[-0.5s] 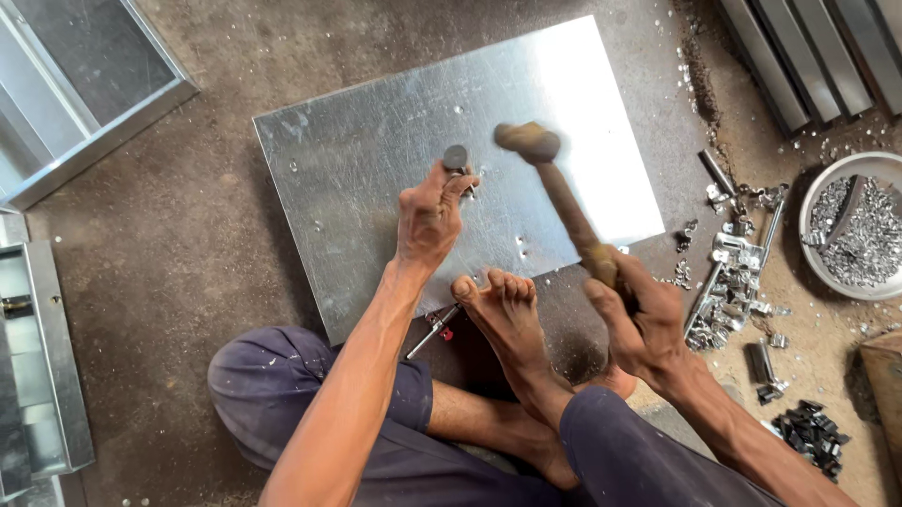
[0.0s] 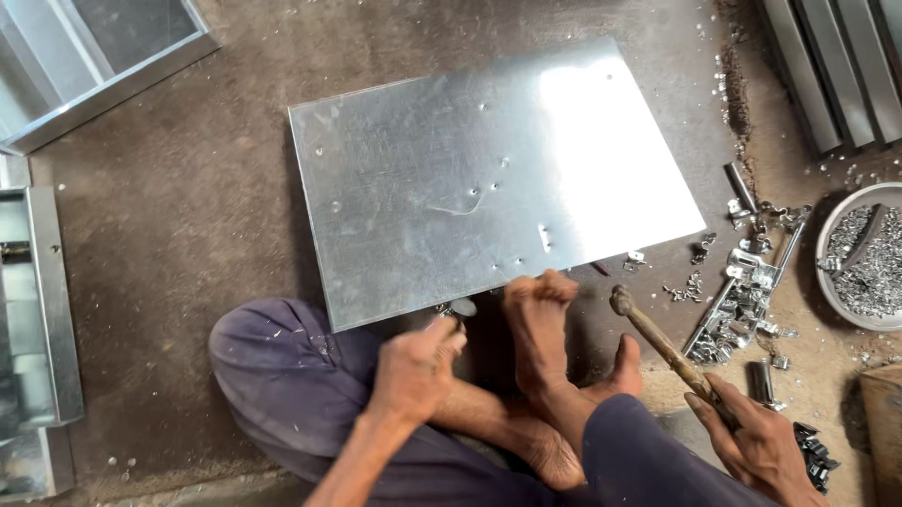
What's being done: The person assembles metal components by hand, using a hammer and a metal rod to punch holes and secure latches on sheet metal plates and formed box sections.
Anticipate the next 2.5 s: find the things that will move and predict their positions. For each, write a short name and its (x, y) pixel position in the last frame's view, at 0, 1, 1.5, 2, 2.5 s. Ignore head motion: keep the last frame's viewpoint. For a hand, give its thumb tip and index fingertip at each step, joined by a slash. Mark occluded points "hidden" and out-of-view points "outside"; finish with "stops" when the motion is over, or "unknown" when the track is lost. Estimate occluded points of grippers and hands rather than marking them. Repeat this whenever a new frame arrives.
wooden-handled hammer: (674, 358) (640, 353) stops
round-headed metal punch: (459, 313) (416, 303) hidden hidden hidden
metal rod with latch hasp: (450, 326) (448, 319) (464, 316) (418, 307) (431, 309)
small shiny latch bracket: hidden hidden (442, 332) (379, 325) (312, 328)
left hand: (456, 335)/(448, 335) (439, 337)/(413, 285) (435, 345)/(434, 321) (388, 329)/(385, 295) (308, 329)/(309, 294)
right hand: (693, 406)/(702, 374) (690, 276)/(685, 264) (683, 295)/(688, 291) (680, 299)/(686, 291) (670, 281)/(674, 278)

